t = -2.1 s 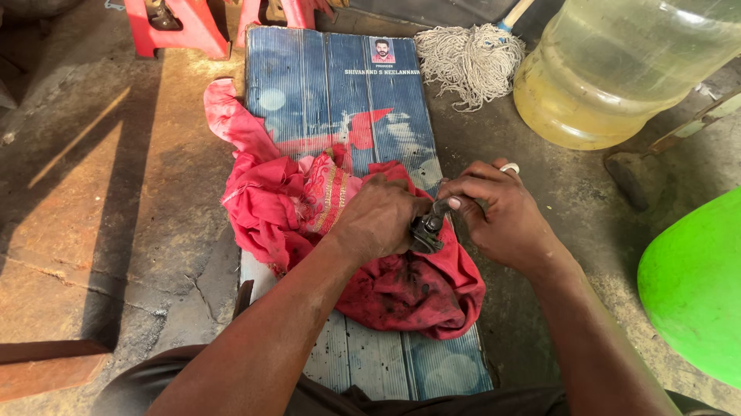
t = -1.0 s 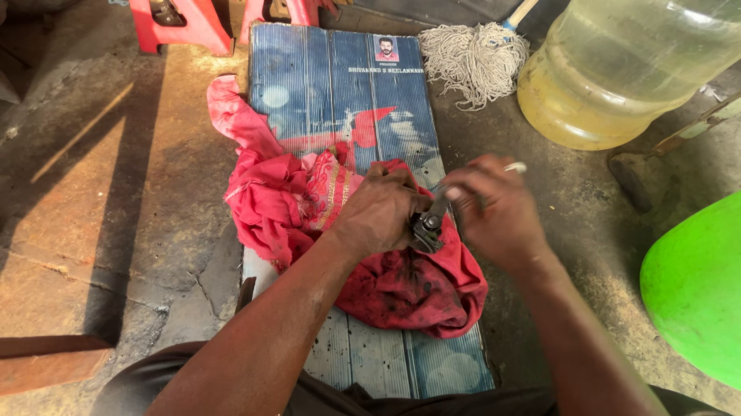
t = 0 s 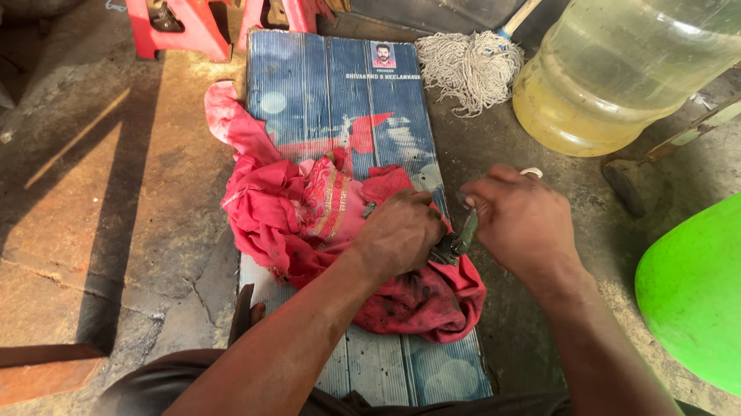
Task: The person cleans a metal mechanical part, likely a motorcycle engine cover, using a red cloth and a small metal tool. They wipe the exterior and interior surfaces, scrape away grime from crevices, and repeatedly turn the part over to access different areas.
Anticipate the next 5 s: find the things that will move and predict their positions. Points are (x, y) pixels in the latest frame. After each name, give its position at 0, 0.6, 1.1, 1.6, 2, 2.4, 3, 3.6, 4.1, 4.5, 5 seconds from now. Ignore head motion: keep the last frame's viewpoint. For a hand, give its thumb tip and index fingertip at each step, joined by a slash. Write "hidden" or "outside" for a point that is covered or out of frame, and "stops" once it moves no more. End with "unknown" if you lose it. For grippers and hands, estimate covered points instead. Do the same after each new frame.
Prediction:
round metal engine cover with lever: (445, 250) (427, 234) (388, 157) (389, 178) (385, 179) (408, 193) (407, 233) (397, 270) (419, 275) (416, 274) (410, 278)
small metal scraper blade: (470, 225) (470, 208) (528, 183) (502, 189) (484, 193) (470, 197) (450, 186) (449, 195) (469, 185) (459, 190) (424, 209)
left hand: (424, 240)/(424, 240) (422, 237)/(418, 224) (381, 161)/(361, 148) (383, 181)/(378, 169) (390, 185)/(371, 174) (421, 201)/(396, 179) (410, 208)/(418, 190) (407, 237)/(414, 230) (411, 226)/(426, 222) (406, 223)/(410, 219) (422, 238)/(441, 218)
right hand: (476, 197)/(468, 192) (460, 216)/(457, 207) (499, 222)/(495, 186) (494, 250)/(489, 227) (496, 246)/(476, 229) (481, 197)/(465, 182) (448, 195)/(445, 181) (454, 200)/(445, 187) (463, 193)/(460, 186) (473, 197)/(471, 186) (445, 222)/(434, 210)

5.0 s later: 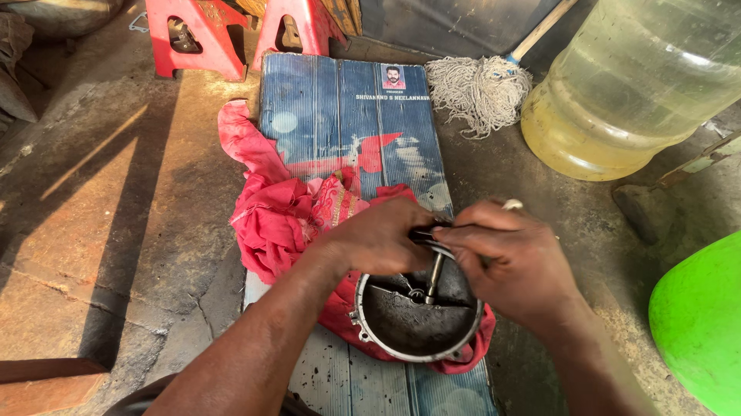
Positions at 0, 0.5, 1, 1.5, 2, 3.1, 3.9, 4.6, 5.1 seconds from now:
round metal engine cover with lever: (417, 303) (421, 296) (415, 302) (413, 297) (418, 289) (404, 281) (401, 266) (401, 274) (412, 273)
small metal scraper blade: (433, 233) (484, 213) (438, 241) (474, 221) (463, 225) (455, 218) (474, 243) (467, 244) (458, 240)
left hand: (430, 262)/(449, 242) (409, 242)/(426, 235) (436, 271)/(444, 249) (403, 247)/(423, 242) (417, 252)/(418, 243) (430, 246)/(428, 189) (428, 237)/(421, 186) (432, 242)/(426, 196) (426, 255)/(449, 208)
right hand: (454, 247)/(443, 235) (494, 221)/(494, 212) (457, 254)/(443, 242) (484, 227)/(482, 219) (467, 234)/(461, 227) (472, 237)/(466, 219) (459, 244)/(458, 235) (455, 246)/(458, 240) (441, 237)/(442, 230)

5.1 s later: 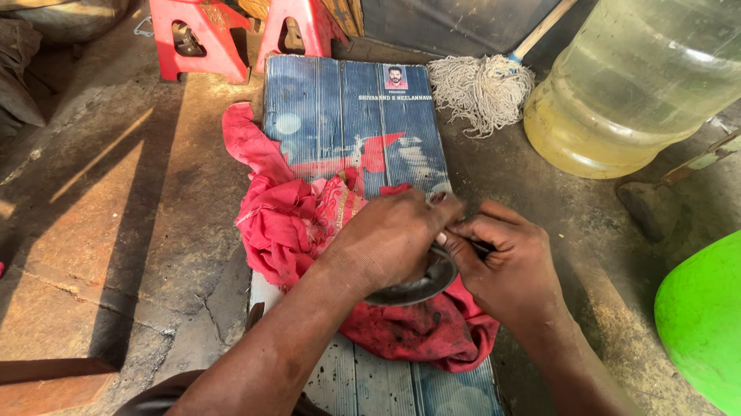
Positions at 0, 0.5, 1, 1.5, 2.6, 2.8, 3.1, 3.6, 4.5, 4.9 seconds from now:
round metal engine cover with lever: (415, 273) (415, 230) (416, 235) (414, 254) (397, 271) (401, 285) (401, 288) (406, 306) (389, 293) (400, 292)
small metal scraper blade: (461, 239) (462, 210) (464, 218) (453, 222) (478, 208) (486, 200) (468, 213) (477, 243) (431, 234) (479, 213)
left hand: (429, 255)/(451, 207) (428, 230)/(433, 121) (433, 233)/(423, 115) (442, 244)/(438, 119) (427, 235)/(423, 181) (430, 249)/(435, 194) (436, 258)/(440, 201) (438, 264)/(453, 202) (409, 264)/(432, 220) (427, 256)/(427, 205)
right hand: (443, 237)/(444, 229) (476, 215)/(474, 205) (468, 228)/(467, 212) (468, 237)/(457, 221) (491, 222)/(486, 209) (506, 211)/(501, 193) (485, 223)/(480, 204) (479, 236)/(473, 231) (435, 253)/(436, 245) (496, 225)/(498, 213)

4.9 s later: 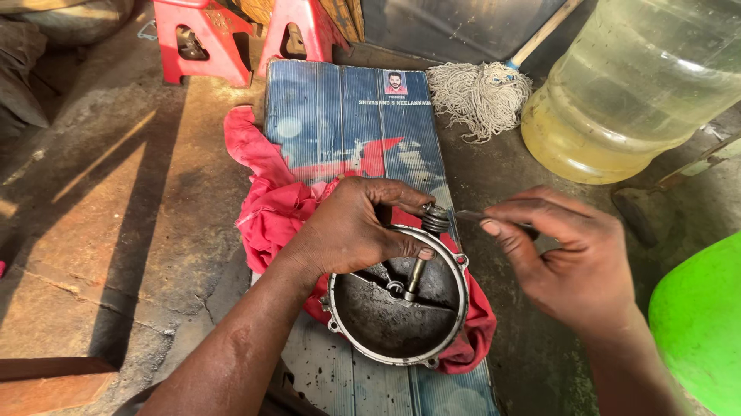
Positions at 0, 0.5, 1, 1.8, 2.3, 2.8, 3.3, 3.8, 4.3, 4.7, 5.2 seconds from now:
round metal engine cover with lever: (397, 294) (396, 295) (383, 309) (397, 294) (387, 299) (393, 293) (401, 297) (398, 298) (395, 314) (372, 321) (389, 303)
small metal scraper blade: (475, 216) (457, 224) (421, 235) (462, 217) (443, 251) (429, 229) (460, 219) (449, 236) (454, 235) (441, 259) (452, 230)
left hand: (424, 258)/(424, 208) (427, 258)/(427, 209) (410, 276)/(427, 235) (421, 253)/(415, 201) (409, 267)/(421, 214) (412, 259)/(417, 207) (419, 250)/(422, 195) (409, 251)/(416, 188) (415, 255)/(426, 195) (407, 282)/(426, 223) (406, 254)/(413, 188)
right hand: (491, 228)/(493, 216) (475, 235)/(473, 223) (433, 256)/(432, 249) (485, 223)/(478, 211) (450, 260)/(445, 251) (447, 244)/(444, 236) (473, 229)/(468, 214) (462, 242)/(463, 228) (455, 246)/(457, 238) (451, 266)/(447, 263) (472, 254)/(464, 240)

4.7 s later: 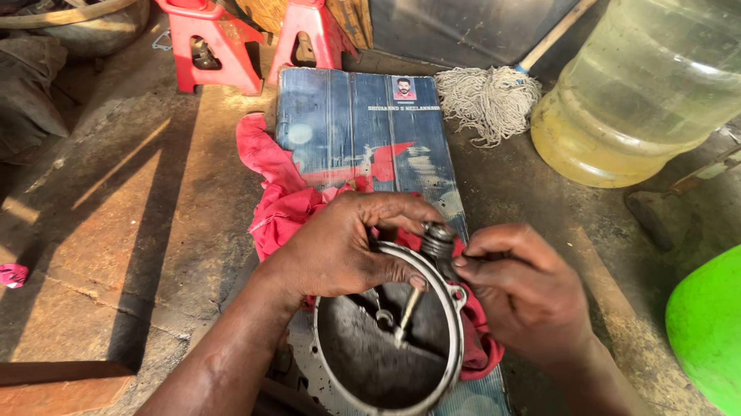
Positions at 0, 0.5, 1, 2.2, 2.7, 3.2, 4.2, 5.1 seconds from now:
round metal engine cover with lever: (388, 327) (405, 309) (403, 299) (417, 268) (428, 257) (389, 227) (417, 209) (424, 222)
stained red cloth: (330, 272) (330, 272) (330, 272) (330, 272) (330, 272) (330, 272) (390, 264) (367, 252)
small metal scraper blade: (456, 266) (467, 236) (457, 240) (459, 241) (448, 249) (491, 260) hidden hidden
left hand: (423, 288)/(441, 230) (422, 261)/(428, 196) (418, 264)/(427, 200) (426, 254)/(441, 206) (436, 264)/(449, 212) (379, 221)/(391, 174) (412, 247)/(428, 159) (424, 248)/(443, 167)
right hand: (466, 272)/(462, 270) (487, 260)/(479, 247) (470, 247)/(471, 243) (463, 255)/(463, 240) (442, 254)/(444, 245) (487, 269)/(489, 249) (487, 227)/(474, 234) (455, 259)/(444, 242)

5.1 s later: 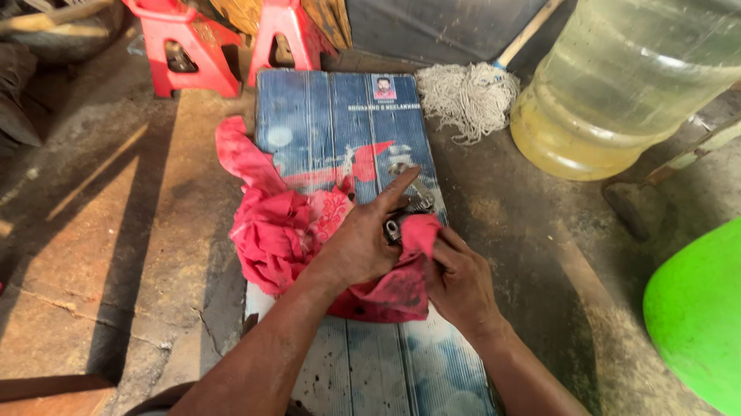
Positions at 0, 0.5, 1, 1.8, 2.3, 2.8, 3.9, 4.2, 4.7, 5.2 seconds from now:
round metal engine cover with lever: (401, 220) (410, 232) (402, 224) (402, 244) (396, 250) (399, 248) (393, 247) stops
stained red cloth: (336, 252) (336, 252) (357, 260) (341, 262) (350, 263) stops
small metal scraper blade: hidden hidden hidden hidden (450, 273) (427, 249) (421, 253) (419, 255) (423, 254) (415, 256)
left hand: (402, 245)/(416, 163) (400, 257)/(421, 175) (385, 247)/(412, 168) (412, 238)/(417, 182) (380, 278)/(421, 193) (394, 280)/(423, 196) (394, 271)/(420, 198) (389, 270)/(422, 203) (389, 272)/(415, 198) (390, 278)/(418, 199)
right hand: (434, 255)/(422, 238) (430, 259)/(419, 240) (481, 227)/(466, 224) (429, 289)/(437, 277) (468, 283)/(457, 274) (427, 252)/(424, 244) (421, 254)/(417, 254) (421, 253)/(419, 254) (422, 252)/(419, 254) (422, 255)/(422, 259)

